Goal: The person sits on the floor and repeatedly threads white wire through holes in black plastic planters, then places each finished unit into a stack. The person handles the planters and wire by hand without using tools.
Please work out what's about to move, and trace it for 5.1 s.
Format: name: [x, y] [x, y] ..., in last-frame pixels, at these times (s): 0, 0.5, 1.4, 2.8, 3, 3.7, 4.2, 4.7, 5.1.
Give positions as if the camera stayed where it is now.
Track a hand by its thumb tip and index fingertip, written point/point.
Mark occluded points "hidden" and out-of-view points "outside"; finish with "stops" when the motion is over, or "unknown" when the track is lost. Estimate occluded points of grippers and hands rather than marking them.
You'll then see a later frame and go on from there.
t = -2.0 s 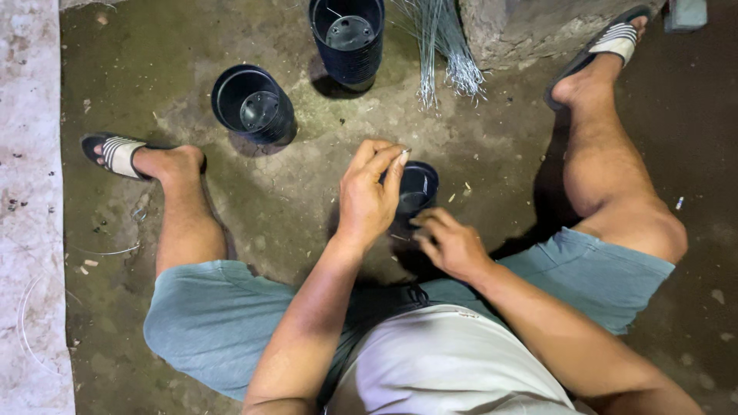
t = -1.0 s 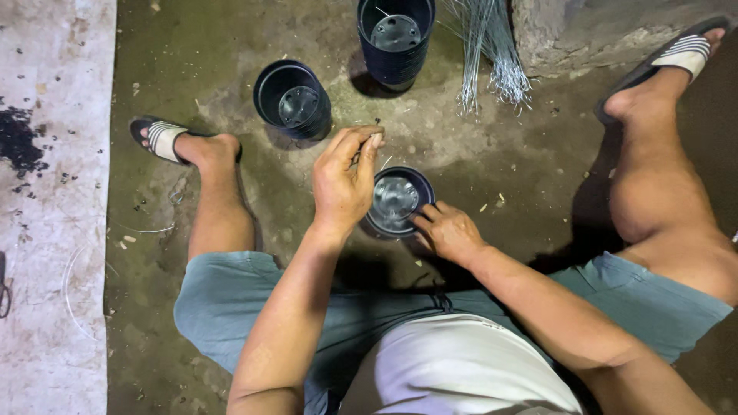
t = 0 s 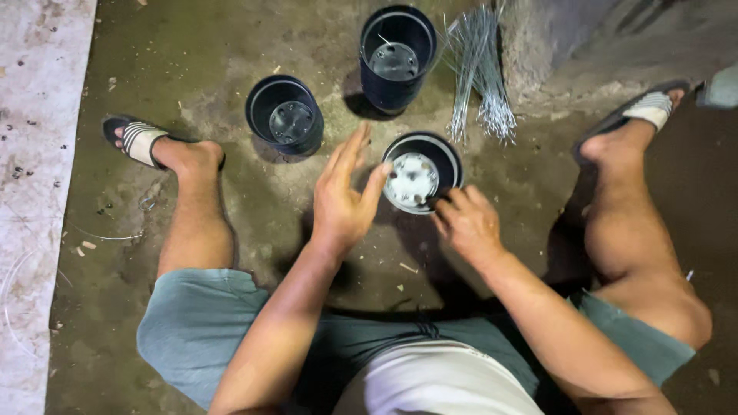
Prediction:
black plastic planter with wire hanger: [420, 173] [404, 31] [402, 37] [390, 39] stops
white wire hanger with hook: hidden hidden hidden hidden [464, 139] [451, 192] [386, 223] [350, 212] [343, 218]
left hand: [387, 167]/[362, 121] [376, 235]/[353, 205] [385, 232]/[369, 204] [388, 235]/[379, 207] [393, 238]/[384, 211] [395, 242]/[390, 227] [388, 242]/[395, 239] [346, 213]/[354, 208] [316, 187]/[324, 179]
right hand: [434, 215]/[436, 204] [409, 77]/[415, 64] [399, 88]/[413, 65] [410, 167]/[410, 156] [462, 161]/[459, 157] [448, 212]/[443, 214] [395, 261]/[389, 270] [388, 282]/[383, 289] [391, 294]/[386, 298]

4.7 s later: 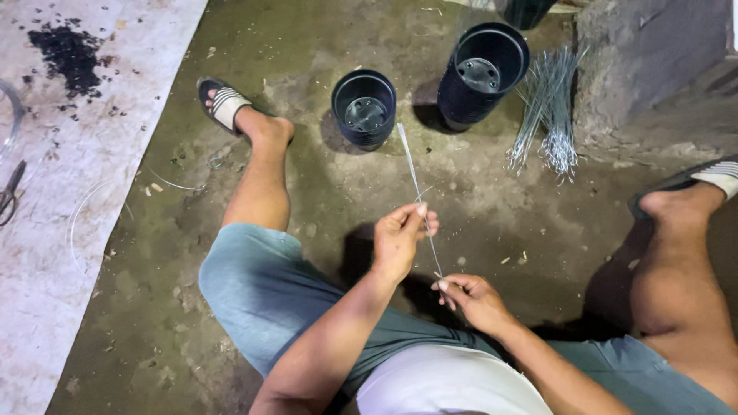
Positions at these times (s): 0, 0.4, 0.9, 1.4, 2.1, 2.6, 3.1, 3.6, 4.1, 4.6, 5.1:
white wire hanger with hook: [422, 210] [417, 213] [426, 217] [461, 239] [466, 247] [458, 253] [456, 253] [473, 241] [449, 239] [452, 217] [451, 215]
left hand: [422, 209]/[428, 206] [407, 178]/[414, 172] [426, 182]/[432, 180] [497, 236]/[499, 232] [501, 243]/[502, 239] [501, 250]/[503, 244] [495, 246]/[498, 240] [487, 241]/[486, 229] [478, 244]/[481, 238] [459, 225]/[457, 210] [457, 226]/[456, 210]
right hand: [442, 284]/[434, 290] [442, 296]/[435, 299] [439, 298]/[436, 293] [514, 224]/[509, 222] [515, 244]/[511, 232] [517, 249]/[515, 243] [512, 250]/[515, 241] [553, 202]/[553, 201] [506, 248]/[507, 239] [483, 255]/[475, 258] [484, 251]/[476, 256]

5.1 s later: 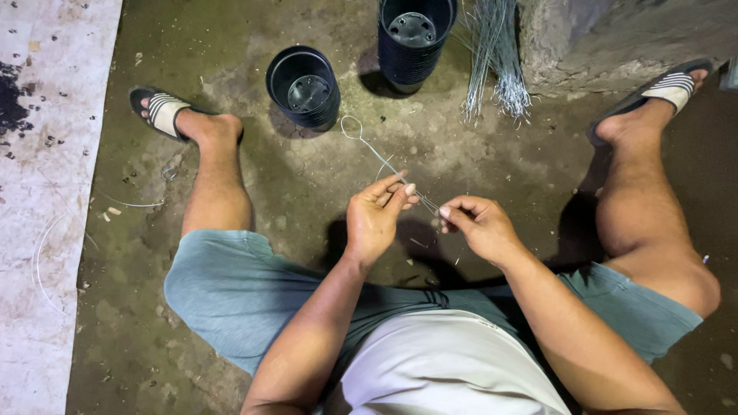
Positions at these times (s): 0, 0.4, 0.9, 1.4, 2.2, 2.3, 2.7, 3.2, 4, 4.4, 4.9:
white wire hanger with hook: [402, 180] [416, 187] [413, 196] [414, 188] [424, 200] [424, 200] [426, 198] [410, 176] [423, 196] [421, 197] [399, 188]
left hand: [409, 190]/[407, 174] [420, 202]/[422, 184] [412, 204]/[417, 192] [399, 171]/[402, 156] [406, 170]/[412, 158] [411, 177]/[415, 160] [414, 173]/[417, 153] [395, 149]/[396, 135] [411, 169]/[417, 157] [405, 162]/[408, 150] [371, 148]/[374, 135]
right hand: [442, 209]/[437, 215] [430, 210]/[430, 207] [446, 203]/[444, 208] [438, 210]/[437, 214] [434, 208]/[432, 212] [434, 206]/[433, 211] [434, 201]/[434, 205] [437, 221]/[443, 187] [435, 197]/[433, 199] [434, 199]/[429, 200] [456, 235]/[449, 229]

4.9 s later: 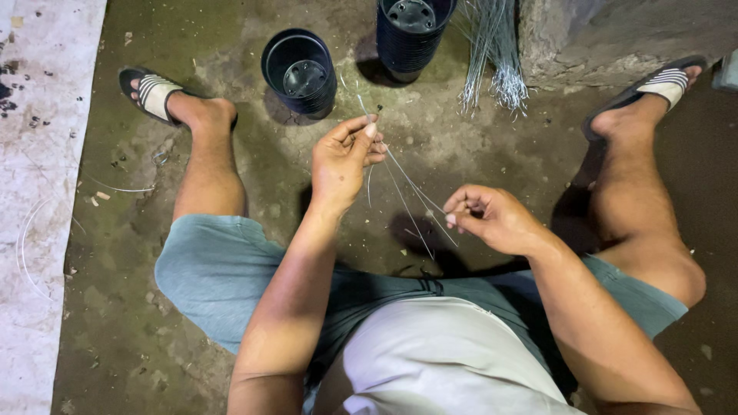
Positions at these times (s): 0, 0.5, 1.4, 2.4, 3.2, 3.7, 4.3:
white wire hanger with hook: [398, 171] [395, 164] [401, 175] [425, 188] [438, 195] [438, 184] [437, 168]
left hand: [371, 128]/[374, 116] [365, 125]/[367, 114] [366, 131]/[374, 121] [393, 150]/[402, 123] [430, 164]/[428, 142] [431, 159]/[429, 150] [427, 157]/[421, 155]
right hand: [453, 219]/[446, 213] [444, 220]/[444, 213] [451, 232]/[444, 230] [528, 150]/[509, 161] [442, 188]/[434, 182] [459, 170]/[454, 173] [455, 177]/[449, 177]

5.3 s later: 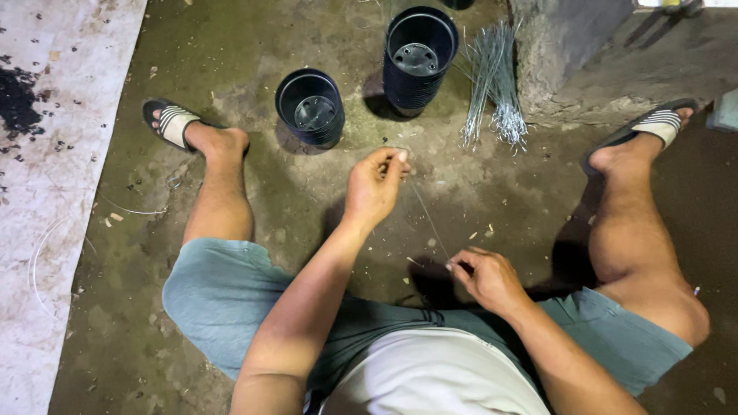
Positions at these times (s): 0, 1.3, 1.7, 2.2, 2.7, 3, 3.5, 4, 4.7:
black plastic planter: [309, 104] [311, 98] [305, 82] [418, 195] [433, 223] [429, 222] [414, 217] [422, 225] [423, 227]
white wire hanger with hook: [420, 202] [530, 155] [553, 165] [485, 126] [452, 108] [428, 104] [389, 126] [363, 143] [328, 232]
left hand: [406, 156]/[408, 156] [328, 128]/[326, 127] [325, 110]/[323, 107] [394, 187]/[399, 186] [420, 219]/[428, 211] [423, 220]/[426, 211] [424, 230]/[424, 220] [428, 232]/[427, 220] [434, 233]/[430, 223]
right hand: [452, 267]/[454, 264] [466, 246]/[464, 244] [480, 236]/[479, 232] [461, 212]/[465, 206] [446, 216]/[450, 209] [446, 219]/[448, 213] [440, 229]/[440, 220] [442, 222]/[441, 210] [437, 229]/[437, 216]

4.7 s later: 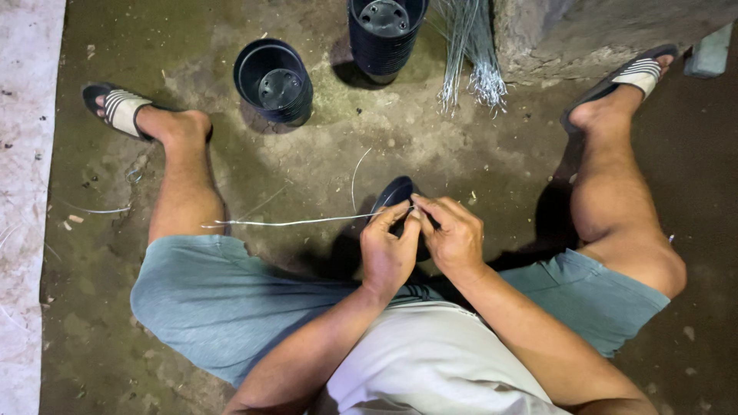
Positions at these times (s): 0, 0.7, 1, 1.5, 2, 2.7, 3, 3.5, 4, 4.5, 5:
black plastic planter: [400, 213] [410, 230] [413, 243] [418, 253] [424, 244] [412, 253] [416, 247] [415, 262] [418, 270] stops
white wire hanger with hook: [302, 222] [315, 189] [340, 165] [407, 196] [486, 240] [414, 146] [435, 152] [420, 152] [435, 160] [430, 153] [432, 159]
left hand: [415, 213]/[410, 202] [413, 221]/[412, 217] [416, 229]/[414, 227] [433, 258]/[436, 255] [431, 263]/[433, 257] [429, 248]/[426, 245] [431, 242]/[422, 223] [433, 240]/[433, 243] [431, 244]/[429, 241] stops
right hand: [417, 209]/[416, 195] [423, 227]/[427, 219] [425, 235]/[428, 230] [440, 260]/[444, 252] [441, 266]/[447, 261] [436, 259]/[441, 244] [443, 241]/[438, 229] [435, 251]/[434, 246] [435, 263]/[436, 264] [428, 264]/[428, 258] [427, 273]/[431, 270]

